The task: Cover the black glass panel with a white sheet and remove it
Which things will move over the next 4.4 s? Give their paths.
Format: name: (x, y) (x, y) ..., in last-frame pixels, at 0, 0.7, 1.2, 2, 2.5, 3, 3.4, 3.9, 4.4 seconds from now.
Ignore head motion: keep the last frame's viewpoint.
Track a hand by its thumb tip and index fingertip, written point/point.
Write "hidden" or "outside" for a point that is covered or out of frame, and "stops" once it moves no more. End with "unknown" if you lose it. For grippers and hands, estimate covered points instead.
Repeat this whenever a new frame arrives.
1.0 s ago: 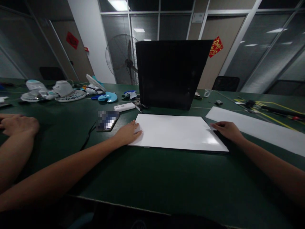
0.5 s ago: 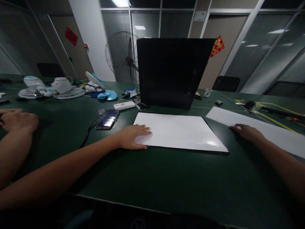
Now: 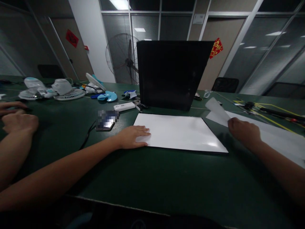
translucent white sheet: (260, 132) (185, 133) (179, 134) (176, 132) stops
translucent white sheet: (269, 129) (269, 129) (269, 129) (269, 129) (262, 131) (257, 133) (257, 133) (256, 133) (261, 136)
left hand: (146, 144)/(151, 134) (145, 146)/(153, 140) (137, 137)/(137, 137) (136, 135)/(135, 135) (136, 135)/(134, 135) (137, 136)/(135, 136) (137, 136)/(135, 136) (144, 141)/(136, 136) (143, 147)/(149, 134)
right hand: (231, 123)/(233, 124) (191, 153)/(180, 143) (213, 131)/(211, 127) (218, 127)/(218, 121) unknown

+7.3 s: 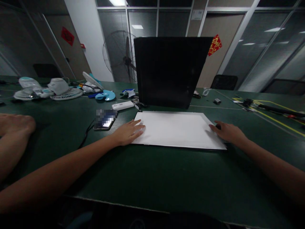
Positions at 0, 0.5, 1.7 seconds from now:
left hand: (143, 132)/(145, 127) (141, 133)/(145, 126) (143, 145)/(144, 129)
right hand: (210, 125)/(215, 123) (210, 126)/(212, 123) (219, 120)/(213, 120)

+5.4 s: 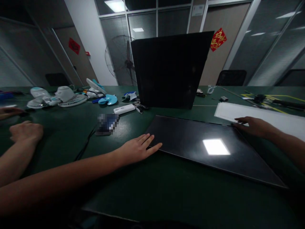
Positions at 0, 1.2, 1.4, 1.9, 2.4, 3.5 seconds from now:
translucent white sheet: (264, 120) (284, 134) (276, 136) (199, 139) (191, 136) (181, 137)
left hand: (143, 150)/(160, 145) (143, 147)/(150, 136) (143, 147)/(150, 136) (143, 147)/(149, 135) (142, 146)/(150, 134) (143, 141)/(144, 135)
right hand: (236, 124)/(236, 121) (250, 119)/(253, 120) (234, 121)/(235, 119) (198, 145)/(191, 137) (221, 128)/(226, 125) (239, 127)/(243, 122)

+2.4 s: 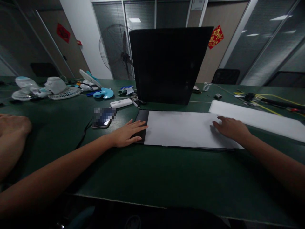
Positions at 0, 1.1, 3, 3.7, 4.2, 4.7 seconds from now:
translucent white sheet: (257, 119) (260, 121) (185, 130) (184, 130) (181, 129) (177, 129)
translucent white sheet: (187, 129) (178, 130) (178, 130) hidden hidden hidden
right hand: (214, 122)/(219, 119) (230, 121)/(234, 118) (206, 124)/(210, 118) (207, 125)/(218, 118) (218, 121)/(219, 117) (212, 120)/(212, 118)

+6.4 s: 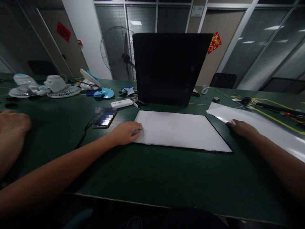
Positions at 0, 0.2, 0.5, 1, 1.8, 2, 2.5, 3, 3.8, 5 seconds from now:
glossy white sheet: (257, 126) (258, 126) (259, 127) (259, 128) (264, 129) (236, 121) (194, 131) (193, 132) (179, 130) (176, 130)
right hand: (227, 122)/(232, 122) (227, 122)/(232, 122) (228, 123)/(232, 120) (232, 123)/(234, 116) (234, 116)/(237, 120) (220, 117)/(224, 118) (188, 148)/(182, 144) (213, 124)/(224, 131) (210, 120)/(210, 120) (231, 125)/(230, 126)

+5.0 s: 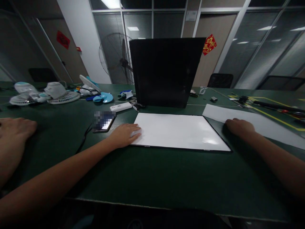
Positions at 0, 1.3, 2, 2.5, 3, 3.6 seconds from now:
translucent white sheet: (253, 123) hidden (211, 126) (196, 130) (191, 130) (180, 130)

